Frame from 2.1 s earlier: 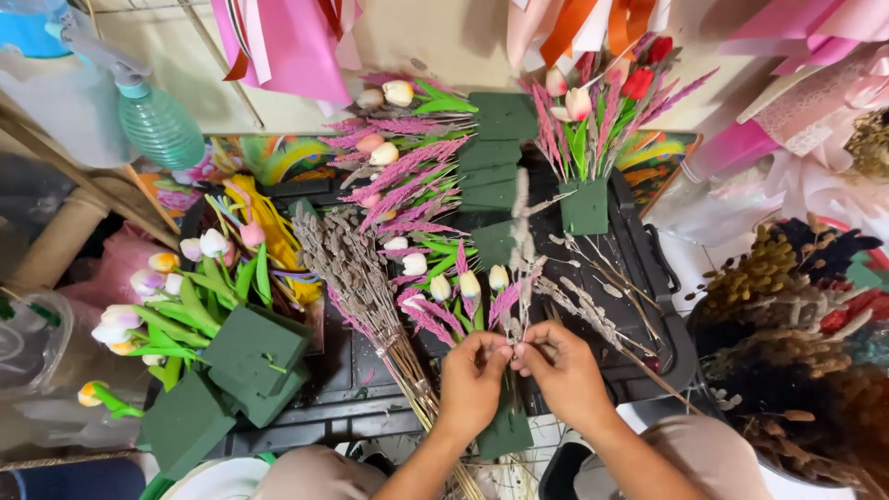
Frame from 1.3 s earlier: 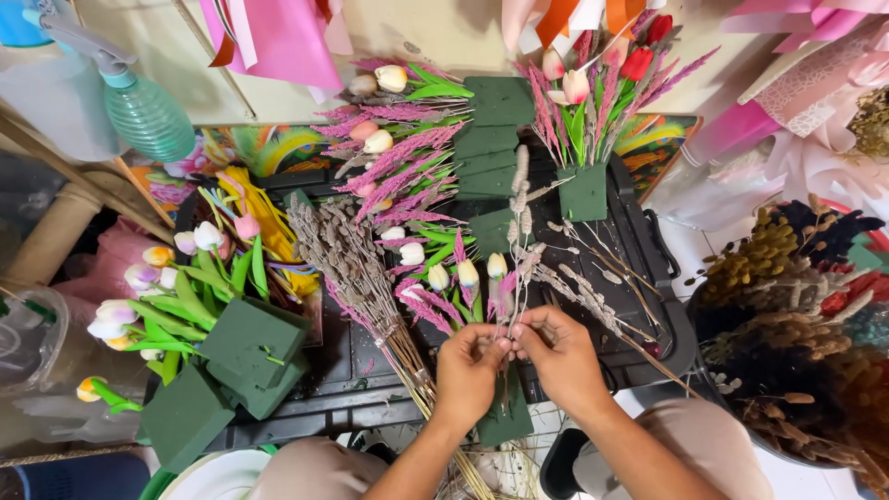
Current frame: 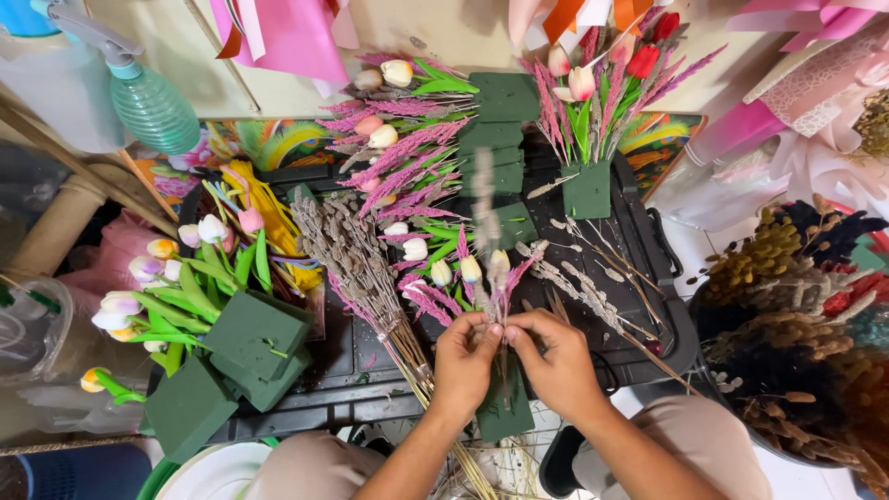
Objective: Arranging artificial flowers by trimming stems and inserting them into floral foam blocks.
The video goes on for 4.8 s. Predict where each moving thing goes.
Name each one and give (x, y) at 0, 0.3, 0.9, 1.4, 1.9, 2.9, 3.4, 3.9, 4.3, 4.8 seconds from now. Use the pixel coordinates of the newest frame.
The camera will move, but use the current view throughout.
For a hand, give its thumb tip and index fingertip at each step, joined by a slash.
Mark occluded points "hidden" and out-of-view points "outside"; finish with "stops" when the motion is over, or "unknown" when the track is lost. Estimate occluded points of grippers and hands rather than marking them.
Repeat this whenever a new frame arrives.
dried grey-brown flower sprig: (488, 229) (504, 217) (575, 252) (568, 250) (479, 232) (499, 234) (500, 216) (528, 231) (554, 222) (513, 180)
left hand: (500, 326)/(500, 322) (503, 333)/(507, 333) (531, 349)/(516, 330) (498, 329)/(501, 334) (489, 326)/(492, 329) (495, 322)/(486, 310) (479, 317)/(469, 307) (495, 338)/(486, 328) (512, 345)/(507, 334) (494, 318)/(494, 312)
right hand: (509, 330)/(501, 325) (528, 320)/(516, 313) (528, 312)/(528, 325) (515, 309)/(512, 313) (514, 308)/(506, 301) (496, 334)/(489, 321) (500, 334)/(487, 319) (500, 326)/(495, 322) (537, 295)/(524, 291) (502, 306)/(500, 306)

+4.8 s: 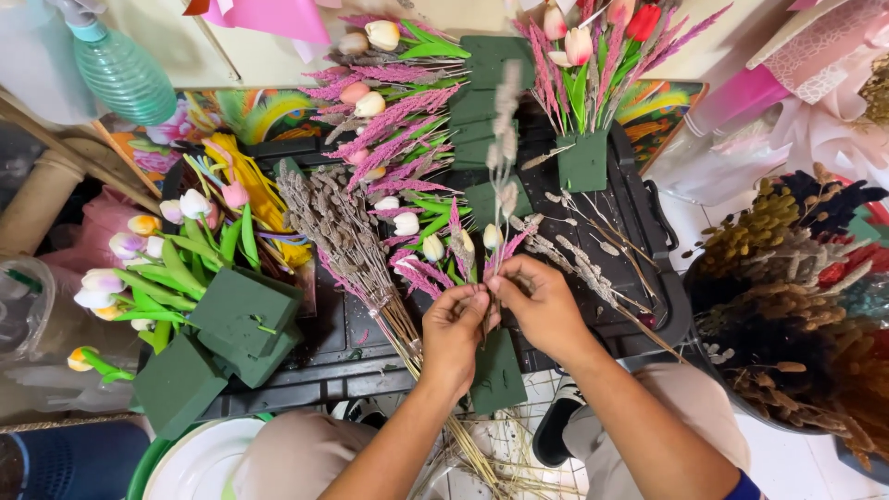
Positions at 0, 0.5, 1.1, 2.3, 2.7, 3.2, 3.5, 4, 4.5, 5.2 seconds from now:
dried grey-brown flower sprig: (503, 150) (539, 122) (506, 105) (408, 184) (430, 176) (468, 188) (463, 186) (432, 184) (435, 179) (474, 171)
scissors with dark handles: (555, 303) (555, 303) (555, 303) (555, 303) (555, 303) (555, 303) (558, 308) (560, 312) (563, 313) (509, 317)
left hand: (484, 294)/(484, 287) (505, 302)/(497, 290) (490, 295)/(489, 284) (451, 276)/(434, 250) (451, 277)/(450, 262) (460, 284)/(467, 271) (459, 288)/(465, 273) (446, 286)/(450, 280) (445, 282)/(451, 274) (448, 277)/(441, 267)
right hand: (492, 281)/(489, 281) (513, 255)/(507, 252) (489, 273)/(486, 268) (465, 320)/(470, 316) (466, 313)/(464, 303) (481, 299)/(472, 263) (495, 297)/(489, 259) (573, 349)/(587, 332) (572, 352)/(582, 317) (513, 351)/(519, 313)

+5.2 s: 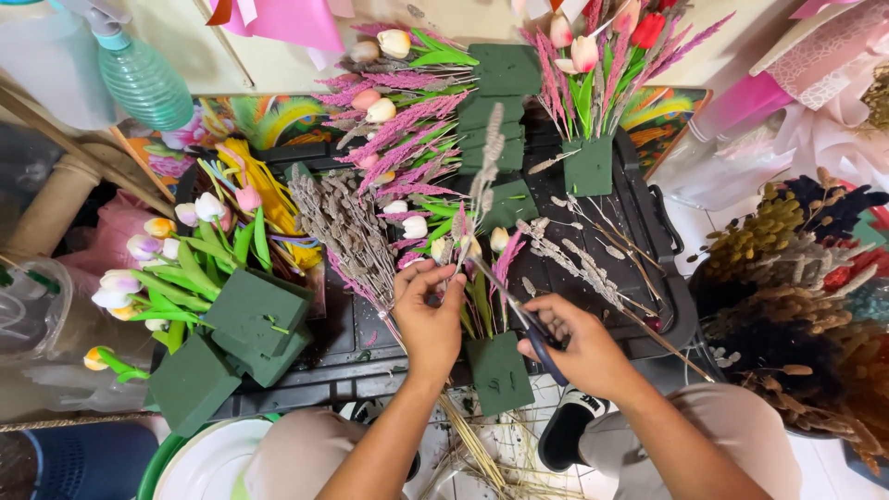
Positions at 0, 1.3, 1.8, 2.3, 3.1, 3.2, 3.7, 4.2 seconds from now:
dried grey-brown flower sprig: (485, 174) (477, 160) (466, 158) (544, 152) (514, 156) stops
scissors with dark handles: (522, 314) (523, 310) (537, 306) (532, 314) (515, 316) (511, 317) (560, 304) (560, 316)
lower piece of dried stem with seed heads: hidden hidden hidden hidden (493, 218) (485, 222) (341, 213) hidden
left hand: (457, 278)/(451, 268) (465, 284)/(455, 272) (507, 306)/(517, 295) (476, 290)/(489, 280) (468, 293)/(480, 284) (468, 295)/(478, 286) (371, 273)/(353, 249) (454, 309)/(441, 279)
right hand: (522, 351)/(527, 314) (523, 339)/(523, 306) (524, 329)/(531, 298) (526, 347)/(526, 305) (509, 336)/(506, 319) (504, 337)/(503, 324) (547, 340)/(570, 315) (569, 353)/(588, 322)

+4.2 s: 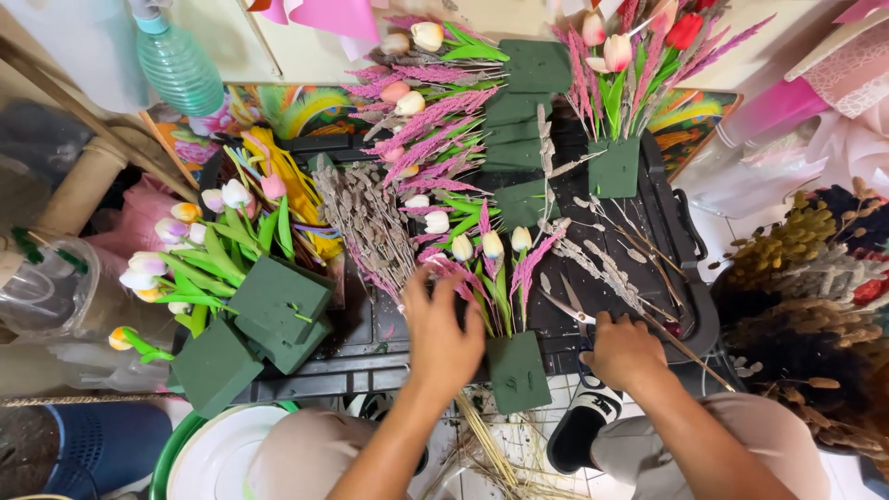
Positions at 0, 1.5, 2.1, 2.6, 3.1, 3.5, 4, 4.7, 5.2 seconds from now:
dried grey-brown flower sprig: (546, 160) (759, 226) (624, 181) (577, 192) (573, 194) (582, 211) (588, 215) (583, 220) (573, 230)
scissors with dark handles: (582, 318) (617, 346) stops
green foam block with three cream tulips and pink sprigs: (517, 372) (521, 359) (520, 338) stops
left hand: (477, 307)/(465, 275) (501, 357)/(502, 350) (498, 335)/(493, 318) (500, 341)/(490, 320) stops
right hand: (587, 356)/(607, 325) (709, 237)/(714, 248) (573, 291)/(574, 272) (577, 299)/(571, 285) (574, 298)/(570, 279) (569, 305)/(562, 285) (559, 302)/(546, 277) (551, 292)/(550, 268) (565, 307)/(560, 286)

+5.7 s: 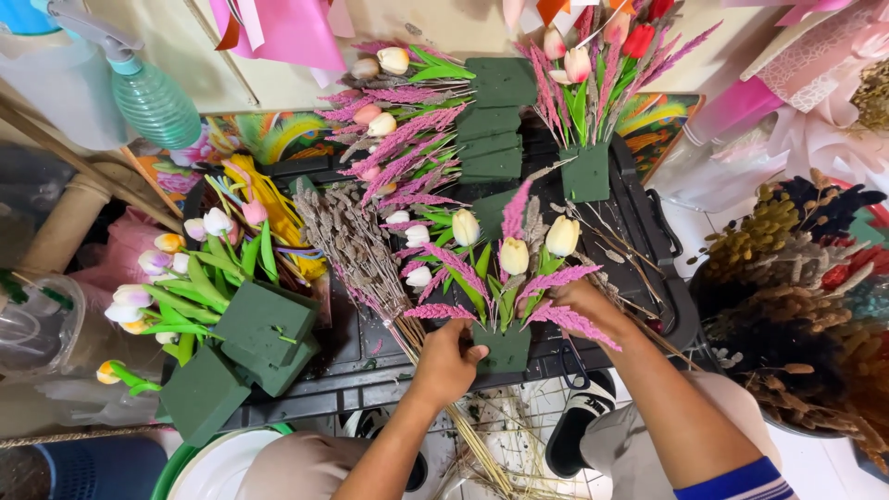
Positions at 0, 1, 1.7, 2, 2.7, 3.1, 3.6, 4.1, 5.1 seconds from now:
dried grey-brown flower sprig: (533, 232) (527, 243) (543, 217) (567, 204) (579, 192) (582, 191) (549, 176) (568, 211) (572, 227)
green foam block with three cream tulips and pink sprigs: (500, 347) (511, 355) (502, 345) (498, 353) (493, 330) (494, 330) (507, 347) stops
left hand: (483, 348)/(472, 337) (490, 352)/(484, 329) (483, 339)/(476, 317) (479, 346)/(474, 323) (466, 329)/(468, 317) (467, 330)/(468, 318) (486, 342)/(484, 325) (484, 346)/(479, 329) (486, 351)/(480, 339)
right hand: (553, 304)/(547, 309) (533, 305)/(517, 292) (544, 312)/(532, 299) (554, 300)/(544, 293) (559, 250)/(556, 245) (551, 253)/(554, 251) (527, 268)/(522, 258) (573, 322)/(570, 303) (549, 304)/(533, 284)

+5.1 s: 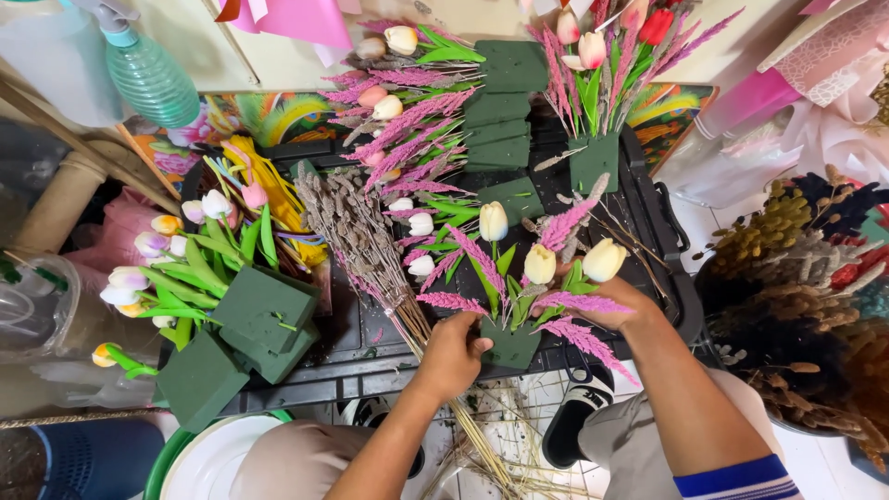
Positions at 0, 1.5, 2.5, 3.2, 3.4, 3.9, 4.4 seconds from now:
dried grey-brown flower sprig: (579, 219) (600, 207) (594, 216) (606, 224) (597, 220) (635, 222) (642, 211)
green foam block with three cream tulips and pink sprigs: (508, 343) (507, 341) (506, 340) (508, 342) (508, 341) (497, 333) (492, 324)
left hand: (488, 343)/(482, 330) (486, 339)/(482, 327) (487, 341)/(484, 329) (490, 343)/(485, 331) (487, 341)/(483, 326) (476, 329)/(475, 317) (477, 322)/(446, 291)
right hand: (553, 297)/(537, 277) (570, 302)/(564, 285) (567, 296)/(561, 272) (556, 273)/(541, 267) (551, 276)/(541, 268) (603, 220)/(585, 224) (619, 227)/(601, 238)

